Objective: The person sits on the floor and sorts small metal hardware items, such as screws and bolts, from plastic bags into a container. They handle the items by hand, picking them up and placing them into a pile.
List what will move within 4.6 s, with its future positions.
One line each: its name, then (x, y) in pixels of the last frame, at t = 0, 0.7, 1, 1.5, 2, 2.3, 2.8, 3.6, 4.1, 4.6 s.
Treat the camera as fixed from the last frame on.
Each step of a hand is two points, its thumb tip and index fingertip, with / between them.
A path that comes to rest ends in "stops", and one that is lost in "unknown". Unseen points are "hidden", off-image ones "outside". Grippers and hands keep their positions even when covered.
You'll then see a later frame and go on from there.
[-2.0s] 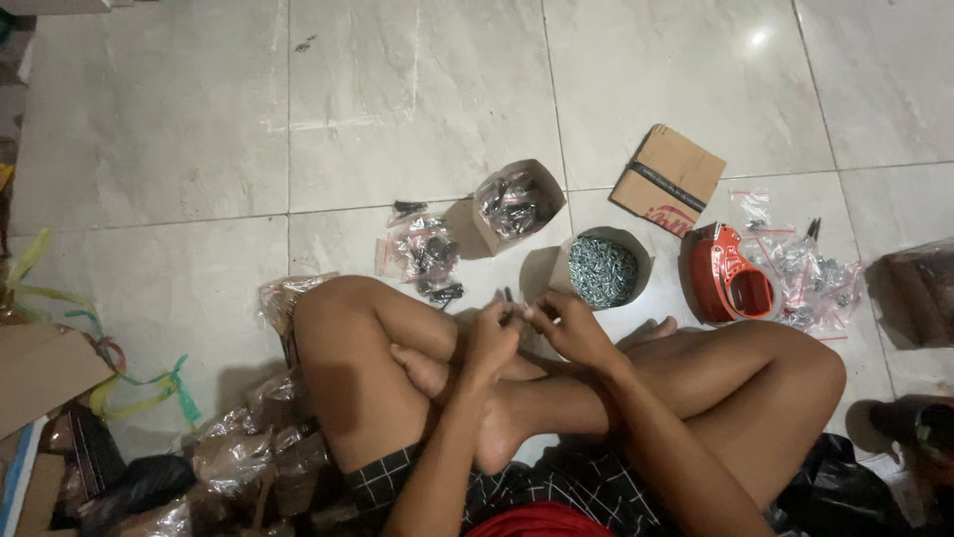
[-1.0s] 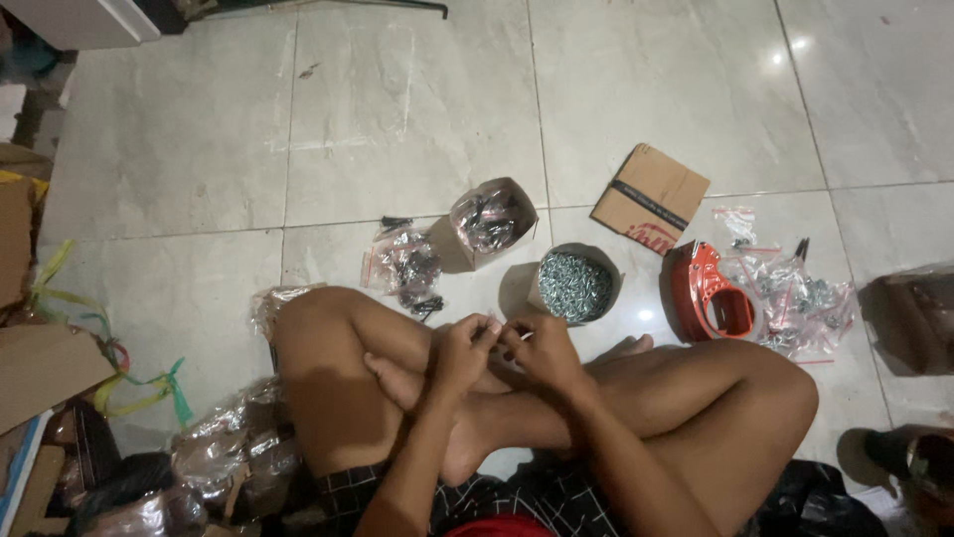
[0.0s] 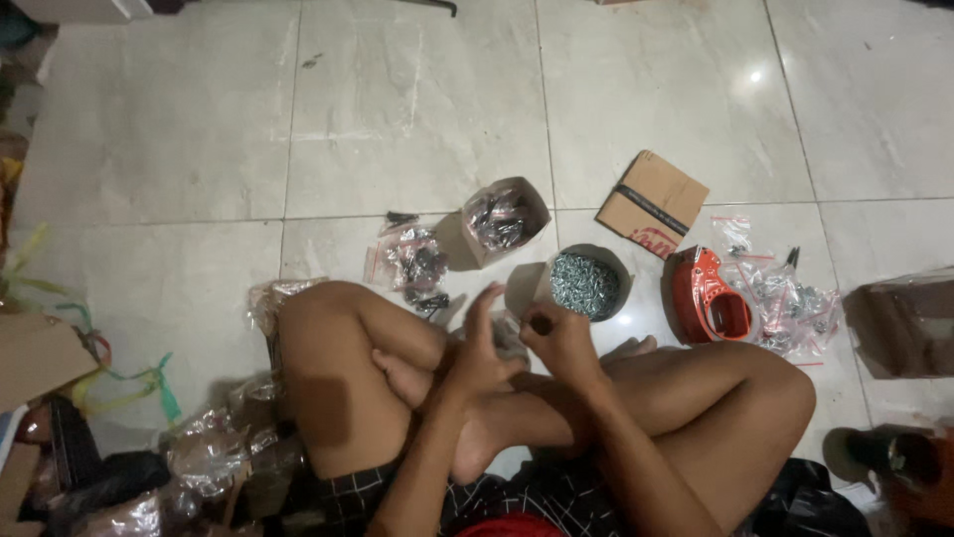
small clear zip bag of hardware: (508, 331) (503, 317) (496, 324) (510, 323) (500, 324) (487, 316) (486, 314) (483, 308) (490, 320) (505, 325)
pinch of silver screws: hidden hidden hidden hidden hidden hidden (612, 278) (592, 287) (581, 292) hidden
left hand: (522, 362)/(501, 290) (533, 336)/(501, 297) (522, 331)/(492, 286) (531, 339)/(517, 317) (529, 324)/(507, 313) (519, 313)/(496, 303) (516, 309)/(495, 303) (511, 304)/(494, 300) (525, 321)/(500, 310) (537, 327)/(510, 310)
right hand: (523, 328)/(523, 317) (515, 327)/(519, 319) (506, 325)/(508, 314) (509, 322)/(511, 308) (586, 295)/(585, 276) (584, 300)/(580, 296) (616, 275)/(607, 266) (581, 302)/(577, 303) (585, 296)/(580, 293) (531, 308)/(530, 307)

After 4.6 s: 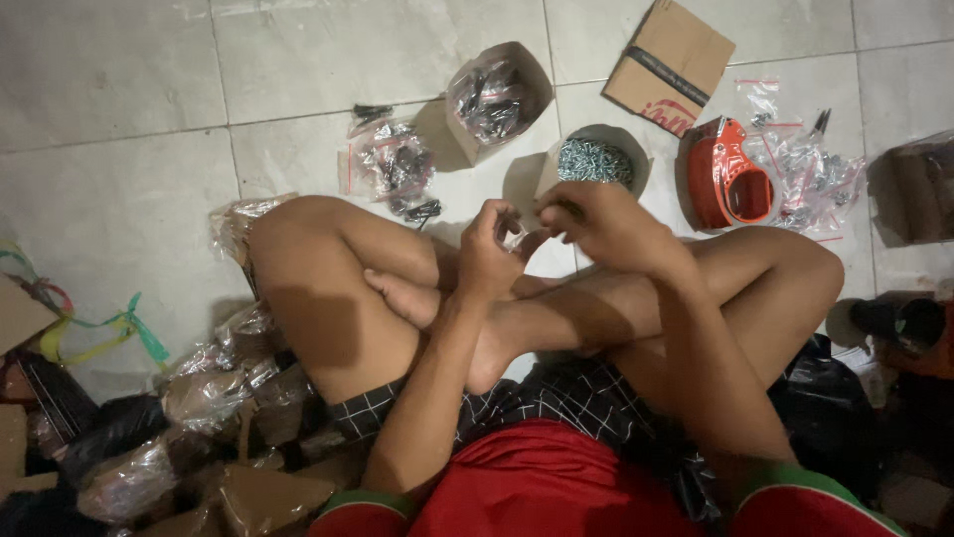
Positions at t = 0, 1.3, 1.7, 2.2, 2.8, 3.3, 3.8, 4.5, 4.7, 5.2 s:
small clear zip bag of hardware: hidden hidden hidden hidden hidden hidden hidden (527, 175) (521, 198) (507, 225)
left hand: (547, 233)/(515, 216) (519, 255)/(480, 218) (501, 231)/(502, 225) (504, 231)/(499, 230) (516, 231)/(515, 242) (491, 222)/(494, 232) (467, 212)/(440, 184) (492, 204)/(504, 182) (503, 213)/(503, 200) (504, 228)/(496, 228)
right hand: (543, 213)/(541, 212) (506, 265)/(502, 224) (526, 229)/(529, 222) (541, 228)/(544, 224) (528, 238)/(537, 235) (518, 229)/(523, 227) (512, 122)/(514, 121) (543, 148)/(527, 142) (513, 220)/(517, 168) (532, 213)/(538, 185)

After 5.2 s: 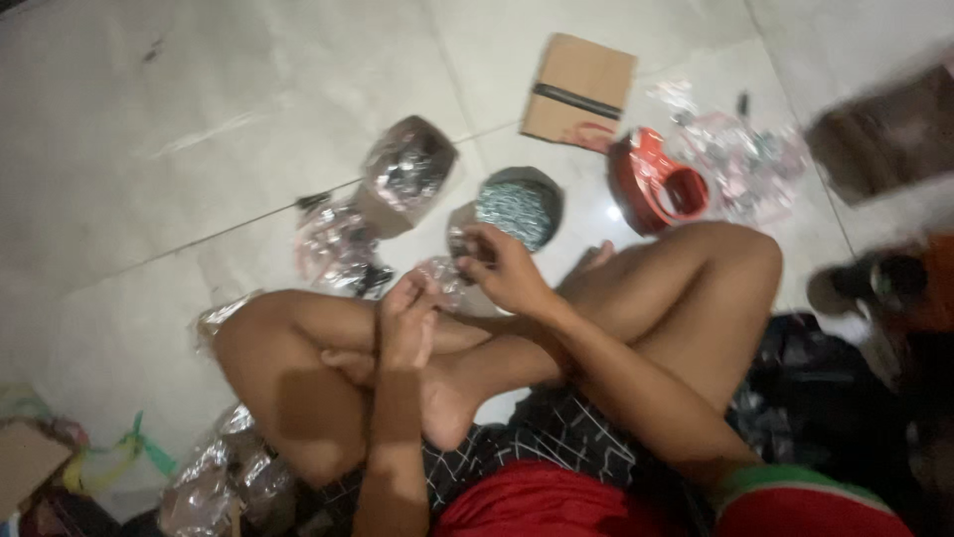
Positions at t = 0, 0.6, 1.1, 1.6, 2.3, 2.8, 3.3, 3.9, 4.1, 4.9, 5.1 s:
small clear zip bag of hardware: (443, 276) (450, 285) (458, 294) (450, 283) (436, 286) (429, 284) (427, 281) (439, 277) (440, 278) (432, 281) (450, 266)
pinch of silver screws: hidden hidden hidden hidden hidden (549, 198) (510, 206) hidden hidden hidden hidden
left hand: (442, 279)/(435, 281) (453, 284)/(449, 292) (457, 277)/(458, 285) (443, 286)/(436, 278) (465, 284)/(437, 269) (461, 274)/(437, 266) (459, 271)/(438, 266) (459, 270)/(441, 259) (460, 274)/(443, 262) (443, 301)/(410, 270) (427, 274)/(425, 268)
right hand: (461, 261)/(462, 233) (446, 300)/(448, 265) (456, 286)/(450, 289) (465, 286)/(464, 275) (514, 232)/(509, 213) (544, 184)/(542, 182) (546, 152)/(491, 181) (439, 268)/(444, 268) (408, 277)/(410, 280) (441, 279)/(441, 266) (468, 253)/(467, 248)

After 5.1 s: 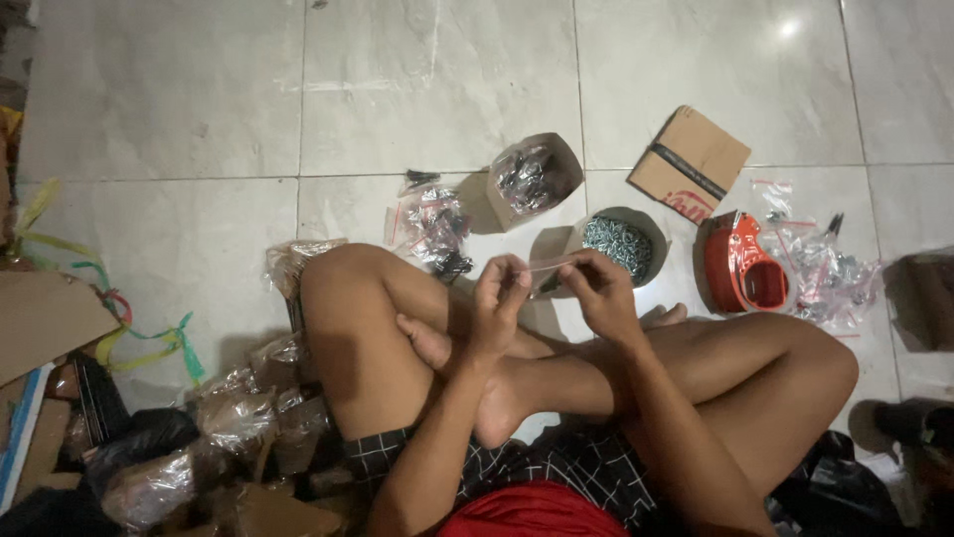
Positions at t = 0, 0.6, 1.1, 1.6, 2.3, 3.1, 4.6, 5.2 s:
small clear zip bag of hardware: (544, 274) (540, 283) (543, 281) (538, 288) (544, 288) (513, 285) hidden hidden
small clear zip bag of hardware: hidden hidden hidden hidden hidden hidden (526, 286) (539, 303)
left hand: (525, 274)/(522, 269) (523, 275)/(520, 274) (525, 275)/(520, 272) (539, 282)/(533, 283) (542, 284)/(537, 286) (506, 274)/(507, 277) (537, 286)/(531, 270) (534, 289)/(534, 295)
right hand: (563, 268)/(561, 264) (549, 275)/(554, 272) (560, 273)/(562, 270) (550, 281)/(554, 281) (555, 282)/(559, 282) (525, 282)/(533, 279) (554, 318)/(544, 280) (541, 310)/(543, 294)

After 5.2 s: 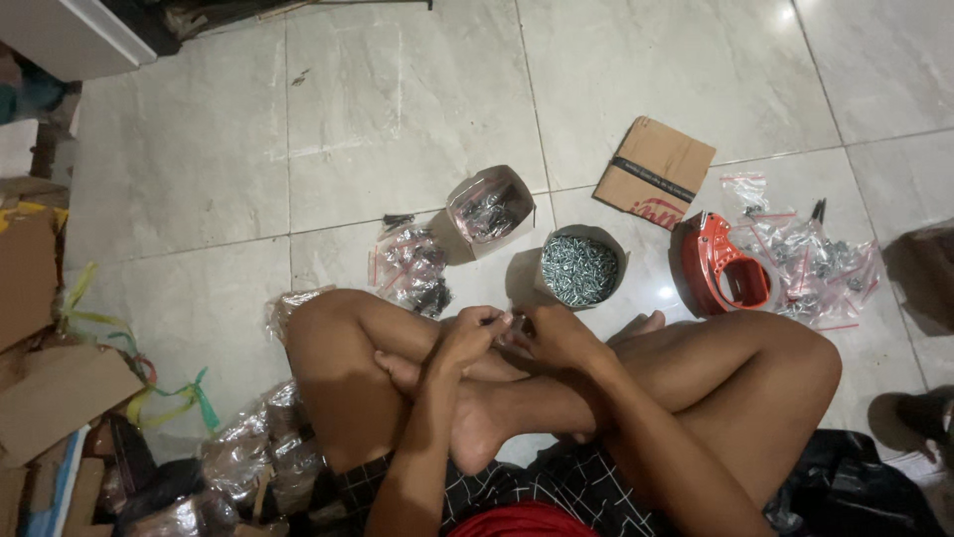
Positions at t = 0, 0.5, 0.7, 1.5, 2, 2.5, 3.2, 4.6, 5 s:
small clear zip bag of hardware: (511, 330) (504, 319) (500, 313) (512, 312) (508, 313) (500, 317) (503, 324) (377, 347) (417, 323)
left hand: (508, 317)/(512, 322) (505, 310)/(506, 305) (509, 310)/(508, 309) (516, 310)/(512, 315) (494, 301)/(488, 306) (495, 318)/(493, 305) (519, 333)/(504, 308) (387, 320)/(372, 338) (430, 301)/(410, 310)
right hand: (505, 338)/(511, 321) (499, 329)/(498, 306) (496, 327)/(502, 306) (508, 305)/(510, 309) (518, 314)/(525, 312) (519, 310)/(522, 302) (515, 321)/(511, 313) (580, 262)/(585, 250) (603, 270)/(601, 268)

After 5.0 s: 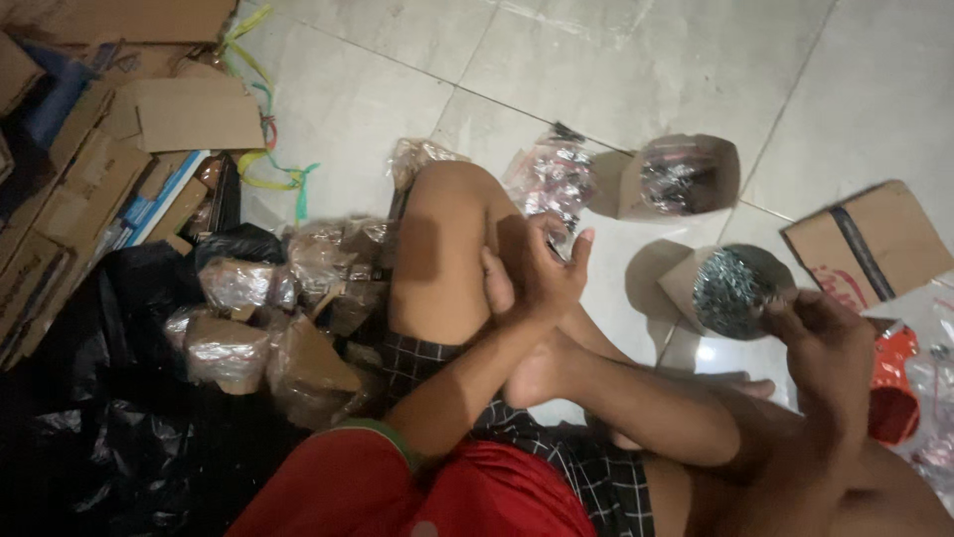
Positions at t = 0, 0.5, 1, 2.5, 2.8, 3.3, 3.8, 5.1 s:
small clear zip bag of hardware: (559, 245) (641, 276) (632, 276) (636, 276) (641, 275) (648, 275) (651, 280) (655, 286)
pinch of silver screws: (769, 306) (759, 300) (749, 294) (762, 285) (746, 294) hidden hidden hidden
left hand: (586, 231)/(560, 228) (663, 284)/(645, 263) (659, 290)/(640, 265) (665, 291)/(647, 272) (666, 291)/(650, 274) (672, 293)/(656, 275) (667, 295)/(658, 269) (640, 269)/(634, 267)
right hand: (771, 310)/(769, 306) (758, 294)/(765, 288) (815, 283)/(745, 267) (810, 287)/(771, 265) (751, 295)/(755, 277) (747, 282)/(747, 274) (664, 275)/(664, 271) (667, 279)/(668, 271)

